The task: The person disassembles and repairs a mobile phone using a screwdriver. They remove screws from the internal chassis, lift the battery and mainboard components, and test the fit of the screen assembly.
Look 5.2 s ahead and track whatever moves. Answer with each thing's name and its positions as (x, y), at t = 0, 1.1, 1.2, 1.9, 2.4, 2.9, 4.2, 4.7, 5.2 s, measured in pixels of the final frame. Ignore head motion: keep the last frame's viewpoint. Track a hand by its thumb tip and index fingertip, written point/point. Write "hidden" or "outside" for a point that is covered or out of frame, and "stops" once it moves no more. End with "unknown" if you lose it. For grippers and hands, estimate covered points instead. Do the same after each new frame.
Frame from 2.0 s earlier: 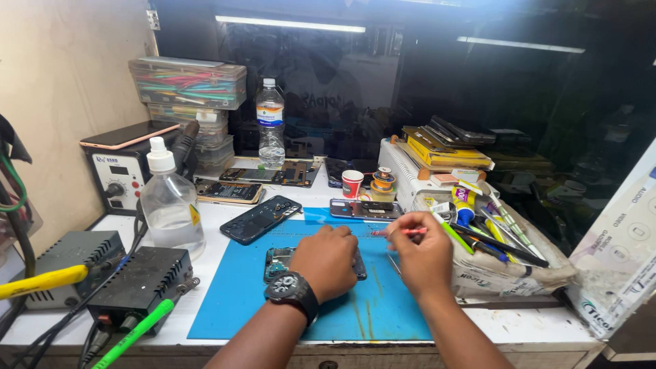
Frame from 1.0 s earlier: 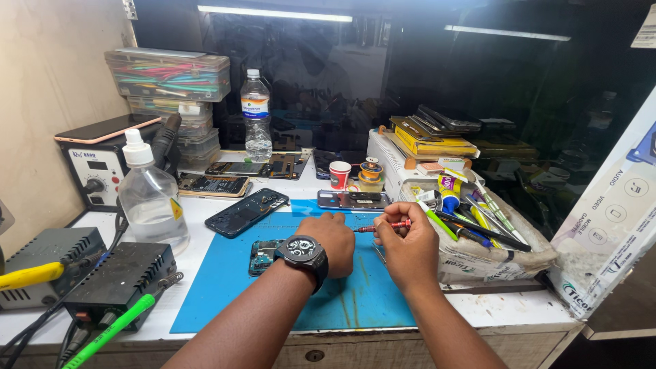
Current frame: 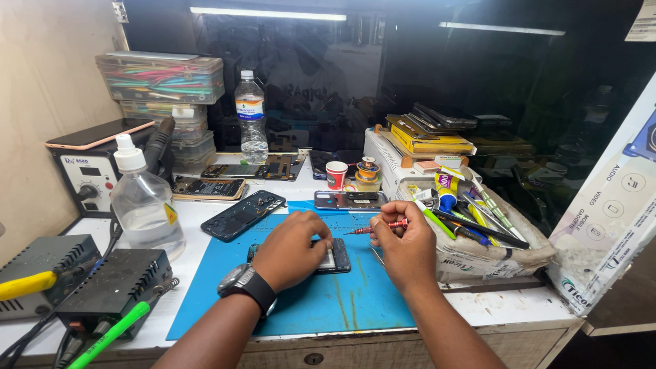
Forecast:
red precision screwdriver: (379, 228) (378, 230) (377, 231) (377, 231) (376, 232) (375, 232) (373, 235) (375, 230) (350, 224)
left hand: (329, 242)/(327, 243) (333, 282)/(333, 273) (331, 280)/(334, 273) (329, 273)/(336, 273) (329, 279)/(337, 270) (328, 287)/(332, 275) (285, 192)/(284, 193) (332, 275)/(334, 243) (332, 268)/(335, 242)
right hand: (374, 219)/(382, 210) (373, 220)/(379, 212) (372, 221)/(378, 213) (372, 220)/(378, 212) (373, 219)/(379, 212) (373, 219)/(377, 213) (372, 222)/(375, 215) (375, 220)/(379, 210) (348, 226)/(346, 216)

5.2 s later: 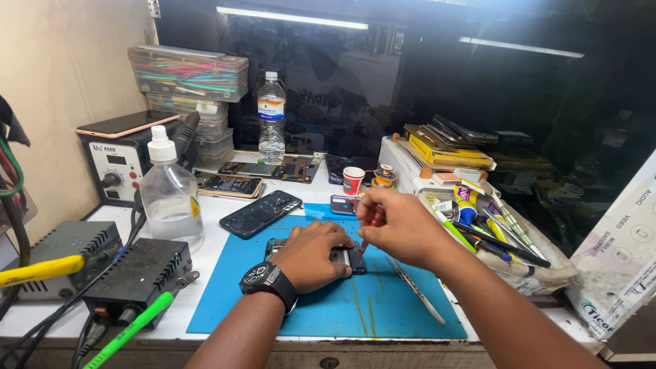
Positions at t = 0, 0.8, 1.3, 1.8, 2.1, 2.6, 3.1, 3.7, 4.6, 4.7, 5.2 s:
red precision screwdriver: (370, 232) (362, 228) (360, 227) (360, 227) (362, 236) (358, 234) (363, 232) (367, 227) (385, 237) (386, 237) (403, 235)
left hand: (348, 275)/(352, 249) (346, 272)/(349, 249) (345, 273)/(349, 249) (345, 273)/(349, 249) (345, 274)/(349, 249) (346, 272)/(349, 247) (349, 271)/(352, 266) (352, 267)/(351, 266) (282, 175)/(267, 186) (280, 173)/(265, 187) (360, 278)/(362, 251)
right hand: (368, 234)/(367, 224) (354, 235)/(354, 223) (354, 233)/(354, 223) (353, 234)/(353, 223) (345, 231)/(364, 229) (353, 232)/(359, 224) (366, 234)/(344, 225) (361, 238)/(362, 229) (383, 229)/(386, 229) (383, 228)/(386, 228) (401, 215)/(418, 205)

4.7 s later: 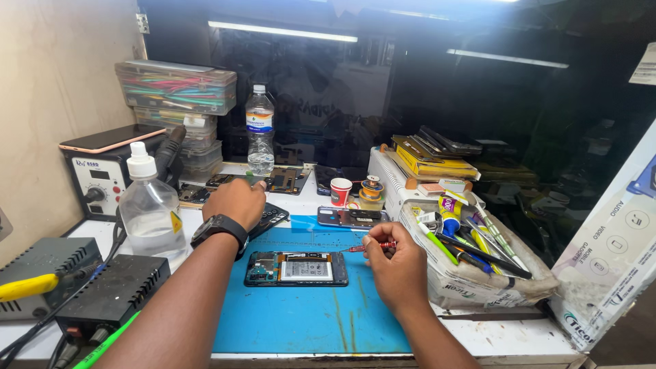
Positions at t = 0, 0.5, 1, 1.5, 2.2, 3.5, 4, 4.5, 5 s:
red precision screwdriver: (369, 247) (385, 245) (366, 250) (361, 253) (342, 240) (358, 241) (387, 232) (388, 241) (392, 243)
left hand: (264, 184)/(250, 198) (343, 289)/(346, 261) (338, 283)/(340, 263) (338, 283)/(339, 264) (337, 283)/(339, 256) (343, 286)/(348, 277) (347, 287)/(349, 281) (346, 286)/(354, 277) (338, 287)/(347, 281)
right hand: (366, 238)/(370, 238) (383, 225)/(400, 215) (366, 232)/(371, 214) (361, 233)/(365, 217) (338, 250)/(335, 225) (350, 246)/(356, 227) (377, 229)/(391, 209) (381, 231)/(393, 218) (386, 230)/(399, 218)

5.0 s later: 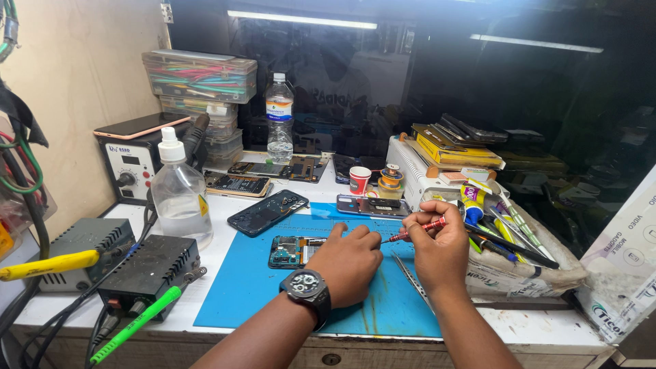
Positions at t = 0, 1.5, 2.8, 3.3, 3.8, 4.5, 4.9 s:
red precision screwdriver: (414, 232) (409, 239) (412, 240) (404, 232) (380, 238) hidden hidden
small black phone speaker cover: (363, 263) (363, 263) (363, 263) (363, 263) (363, 263) (363, 263) (342, 272)
left hand: (360, 274)/(368, 268) (321, 199)/(306, 191) (354, 271)/(353, 243) (352, 282)/(366, 253) (349, 273)/(365, 249) (347, 269)/(357, 258) (346, 264)/(350, 251)
right hand: (409, 219)/(422, 207) (404, 222)/(412, 209) (409, 212)/(417, 201) (389, 239)/(419, 190) (383, 253)/(379, 244) (346, 305)/(354, 230) (348, 295)/(354, 224)

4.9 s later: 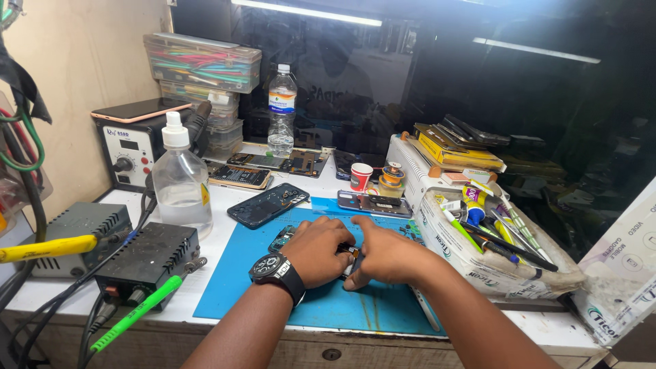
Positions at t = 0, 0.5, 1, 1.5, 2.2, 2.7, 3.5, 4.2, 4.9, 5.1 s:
opened phone with exposed battery: (319, 253) (316, 250) (313, 242) (309, 240) stops
small black phone speaker cover: (357, 265) (350, 262) (349, 241) (357, 237) (361, 241) (357, 244) (383, 235) (382, 228) hidden hidden
left hand: (348, 260)/(352, 247) (350, 257)/(351, 241) (345, 249)/(349, 226) (343, 239)/(348, 216) (343, 241)/(353, 221) (343, 241)/(350, 226) (337, 230)/(351, 213) (331, 226)/(350, 216) (337, 223)/(350, 218) (338, 224)/(351, 218)
right hand: (350, 290)/(357, 219) (350, 289)/(356, 219) (345, 274)/(352, 197) (357, 248)/(369, 194) (354, 253)/(362, 196) (348, 256)/(352, 200) (389, 222)/(400, 200) (390, 241)/(383, 235) (356, 244)/(355, 222) (356, 240)/(355, 225)

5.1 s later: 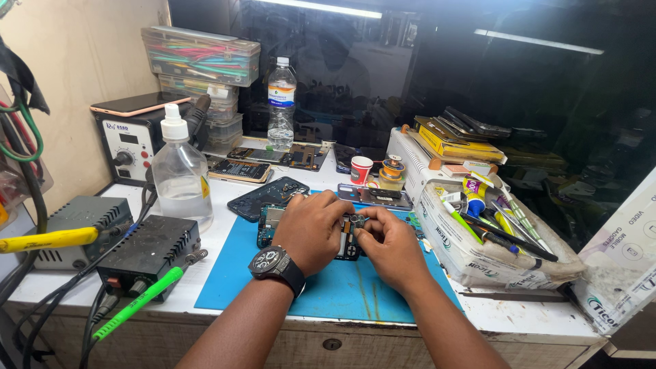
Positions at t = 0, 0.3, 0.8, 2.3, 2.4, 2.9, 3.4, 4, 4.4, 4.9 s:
opened phone with exposed battery: (311, 232) (310, 233) (310, 232) (311, 234) (310, 234) (311, 234) (335, 217) (344, 209) stops
left hand: (339, 217)/(351, 211) (339, 219)/(352, 212) (339, 217)/(351, 211) (343, 228)/(351, 214) (341, 225)/(349, 214) (340, 220)/(350, 215) (297, 189)/(291, 166) (306, 200)/(293, 175) (305, 194)/(305, 160) (311, 203)/(318, 174)
right hand: (356, 233)/(355, 218) (356, 232)/(356, 220) (356, 241)/(354, 219) (341, 247)/(354, 234) (341, 250)/(352, 234) (345, 242)/(354, 234) (367, 222)/(368, 220) (377, 219)/(379, 207) (376, 219)/(386, 197) (332, 247)/(336, 214)

